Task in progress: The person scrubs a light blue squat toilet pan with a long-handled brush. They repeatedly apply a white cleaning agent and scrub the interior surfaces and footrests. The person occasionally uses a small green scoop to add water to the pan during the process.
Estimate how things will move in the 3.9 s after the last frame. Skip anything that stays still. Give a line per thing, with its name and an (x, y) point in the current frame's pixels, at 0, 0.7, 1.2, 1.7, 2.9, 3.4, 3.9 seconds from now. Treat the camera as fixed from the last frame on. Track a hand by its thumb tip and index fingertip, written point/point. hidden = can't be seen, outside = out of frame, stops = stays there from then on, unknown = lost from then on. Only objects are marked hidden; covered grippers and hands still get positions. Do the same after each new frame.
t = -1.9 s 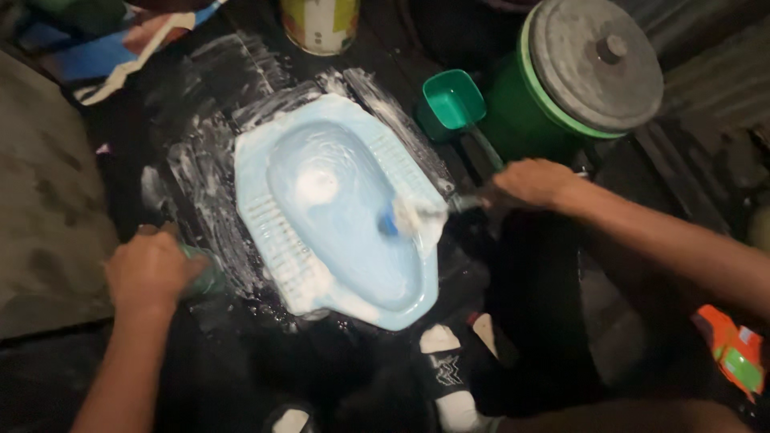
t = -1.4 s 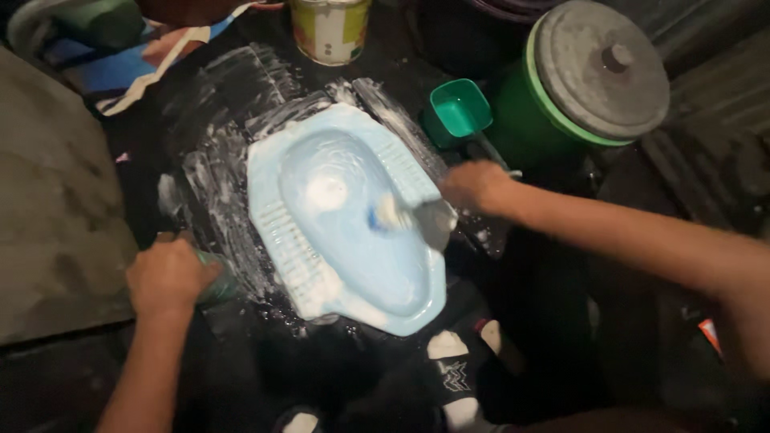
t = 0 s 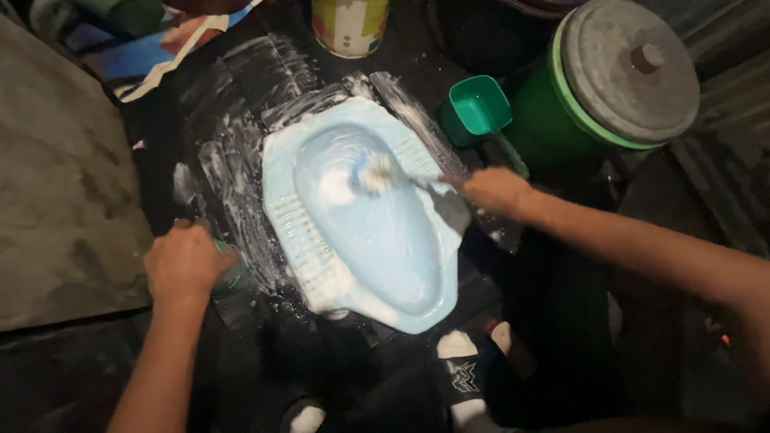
long-handled toilet brush with white and blue bristles: (415, 179) (418, 189) (451, 233) (442, 250) (371, 192) (367, 185) (345, 189)
right hand: (479, 207)/(444, 176) (477, 202)/(450, 191) (506, 236)/(516, 239) (492, 255)/(487, 253) (394, 222)/(389, 207) (377, 230)/(374, 212) (377, 235)/(369, 224)

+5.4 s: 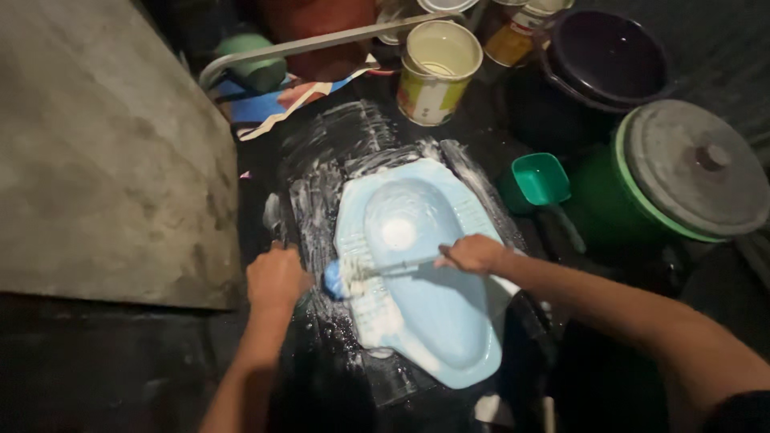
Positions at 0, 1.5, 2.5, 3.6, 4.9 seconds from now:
long-handled toilet brush with white and blue bristles: (391, 268) (397, 270) (393, 244) (395, 229) (427, 230)
left hand: (303, 275)/(291, 260) (297, 279)/(286, 262) (300, 277)/(287, 263) (400, 278)/(402, 282) (390, 273)/(387, 259)
right hand: (435, 263)/(448, 255) (440, 270)/(458, 261) (437, 249)/(454, 243) (397, 256)/(393, 286) (530, 159)/(524, 164)

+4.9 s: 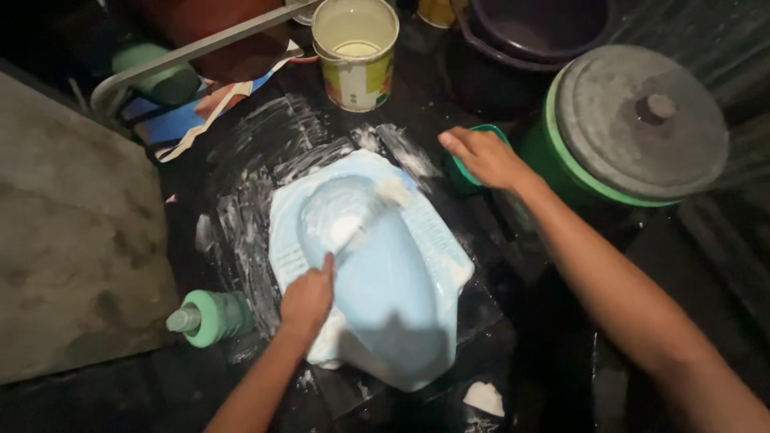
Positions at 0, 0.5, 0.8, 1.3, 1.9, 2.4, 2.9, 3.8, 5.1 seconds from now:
long-handled toilet brush with white and blue bristles: (363, 226) (390, 267) (387, 263) (332, 204) (304, 221) (285, 251) (332, 245) (336, 209) (387, 271)
left hand: (326, 279)/(325, 263) (322, 293)/(339, 268) (322, 286)/(337, 265) (312, 254)/(309, 241) (285, 269)/(277, 259) (261, 309)/(252, 305) (309, 280)/(302, 274) (313, 250)/(304, 246) (336, 296)/(333, 314)
right hand: (444, 142)/(445, 145) (437, 141)/(440, 140) (438, 144)/(440, 142) (439, 143)/(441, 144) (440, 146)/(442, 145) (438, 148)/(442, 148) (434, 149)/(439, 146) (439, 148)/(445, 154) (405, 242)/(376, 195)

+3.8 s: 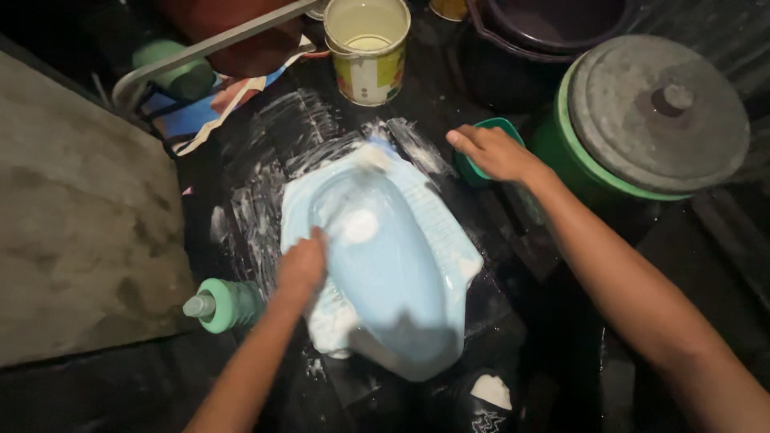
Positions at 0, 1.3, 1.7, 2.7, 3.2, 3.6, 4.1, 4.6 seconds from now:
long-handled toilet brush with white and blue bristles: (346, 200) (397, 262) (402, 282) (396, 239) (318, 208) (334, 203) (290, 223) (328, 234)
left hand: (324, 240)/(315, 236) (346, 285)/(343, 303) (350, 297)/(342, 299) (356, 266)/(347, 270) (321, 244)/(319, 258) (329, 244)/(327, 253) (314, 259)/(320, 271) (356, 276)/(365, 280)
right hand: (450, 138)/(456, 145) (415, 231)/(386, 184) (462, 190)/(444, 147) (477, 175)/(458, 149) (475, 182)/(458, 162) (477, 180)/(460, 163) (476, 186)/(460, 170) (411, 246)/(412, 245)

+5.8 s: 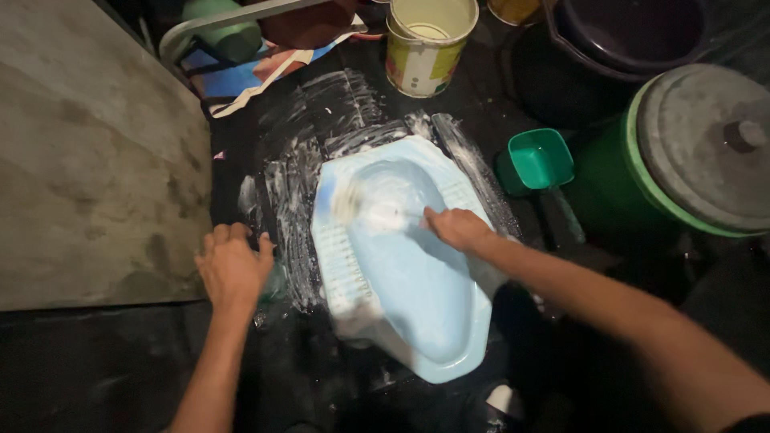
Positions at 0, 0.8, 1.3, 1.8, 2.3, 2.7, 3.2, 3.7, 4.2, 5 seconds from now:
long-handled toilet brush with white and blue bristles: (385, 210) (401, 282) (381, 210) (375, 242) (369, 252) (383, 205) (373, 186) (365, 186) (361, 194) (375, 195)
left hand: (266, 237)/(245, 234) (265, 236)/(246, 238) (264, 239)/(251, 238) (260, 239)/(249, 239) (263, 237)/(248, 239) (262, 236)/(249, 240) (263, 234)/(251, 236) (260, 232)/(249, 237) (275, 240)/(253, 239) (278, 243)/(257, 244)
right hand: (431, 225)/(432, 216) (436, 263)/(435, 250) (424, 225)/(436, 218) (416, 237)/(423, 226) (409, 249)/(419, 239) (415, 229)/(429, 228) (390, 217)/(398, 227) (379, 219)/(389, 227) (385, 220)/(397, 224) (392, 231)/(401, 240)

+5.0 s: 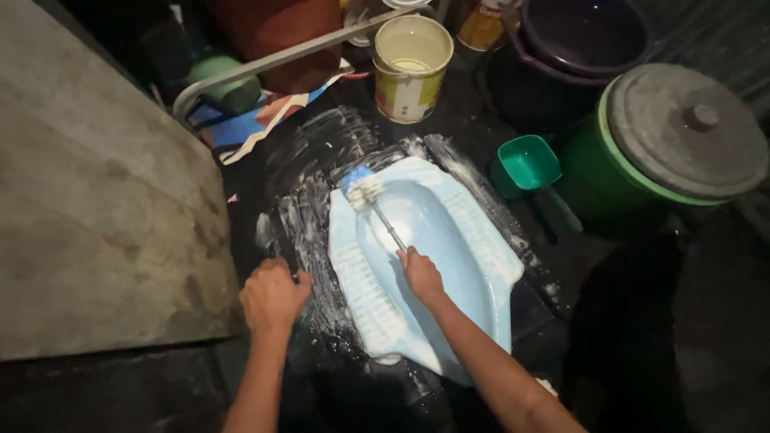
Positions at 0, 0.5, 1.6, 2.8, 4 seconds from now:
long-handled toilet brush with white and blue bristles: (383, 219) (395, 220) (394, 262) (390, 220) (444, 243)
right hand: (402, 251)/(411, 260) (407, 248)/(405, 259) (427, 258)/(436, 250) (422, 238)/(439, 236) (449, 288)/(457, 266)

